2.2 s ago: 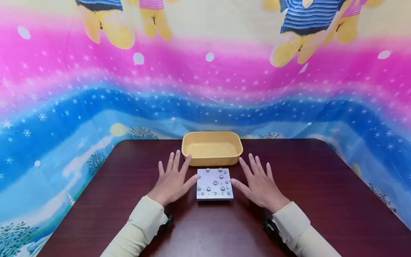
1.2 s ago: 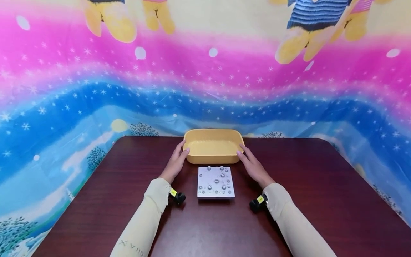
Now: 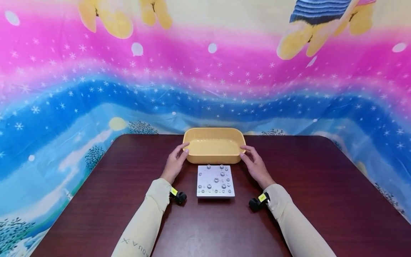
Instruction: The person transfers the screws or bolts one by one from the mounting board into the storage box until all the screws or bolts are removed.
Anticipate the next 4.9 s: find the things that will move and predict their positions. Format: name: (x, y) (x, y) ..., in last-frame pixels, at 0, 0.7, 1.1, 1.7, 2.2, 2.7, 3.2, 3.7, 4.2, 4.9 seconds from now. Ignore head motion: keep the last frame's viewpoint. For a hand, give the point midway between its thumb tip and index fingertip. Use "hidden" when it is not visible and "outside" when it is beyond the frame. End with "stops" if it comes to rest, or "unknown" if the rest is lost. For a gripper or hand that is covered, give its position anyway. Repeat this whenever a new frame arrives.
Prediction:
right hand: (243, 150) (242, 153) (243, 154) (243, 155) (244, 151) (231, 167) (228, 171) (228, 171) (229, 169) (230, 165)

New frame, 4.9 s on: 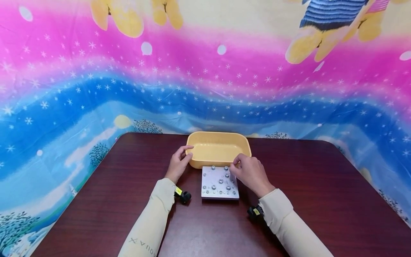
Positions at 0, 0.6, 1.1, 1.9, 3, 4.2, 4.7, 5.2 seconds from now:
small silver screw: (231, 168) (232, 165) (231, 153) (227, 151) stops
right hand: (235, 166) (240, 159) (237, 150) (232, 148) (232, 146) (236, 163) (236, 178) (236, 183)

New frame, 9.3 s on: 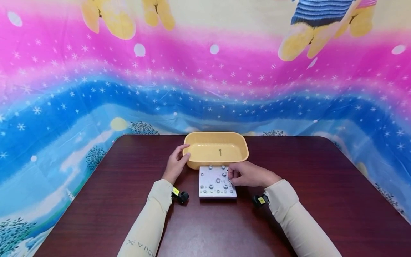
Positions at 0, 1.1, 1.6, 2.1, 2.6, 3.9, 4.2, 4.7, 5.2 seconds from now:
small silver screw: (230, 179) (229, 174) (230, 159) (229, 153) (227, 155) hidden hidden hidden hidden
right hand: (234, 182) (231, 169) (235, 157) (233, 151) (231, 154) (229, 151) (232, 155) (232, 184) (236, 191)

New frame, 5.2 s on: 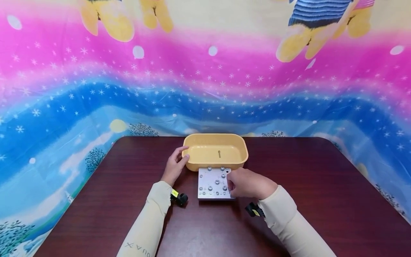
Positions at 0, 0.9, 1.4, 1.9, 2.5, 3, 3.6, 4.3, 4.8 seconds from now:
small silver screw: (231, 192) (230, 192) (230, 191) (230, 191) (227, 184) (223, 164) (220, 155) stops
right hand: (235, 193) (235, 193) (235, 190) (233, 191) (230, 178) (229, 162) (224, 153) stops

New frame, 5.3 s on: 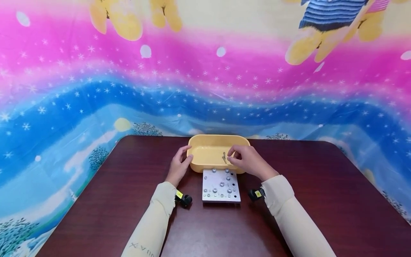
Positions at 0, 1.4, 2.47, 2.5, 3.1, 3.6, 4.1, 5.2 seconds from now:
right hand: (230, 159) (224, 186) (225, 186) (225, 186) (225, 186) (225, 185) (226, 184) (227, 181)

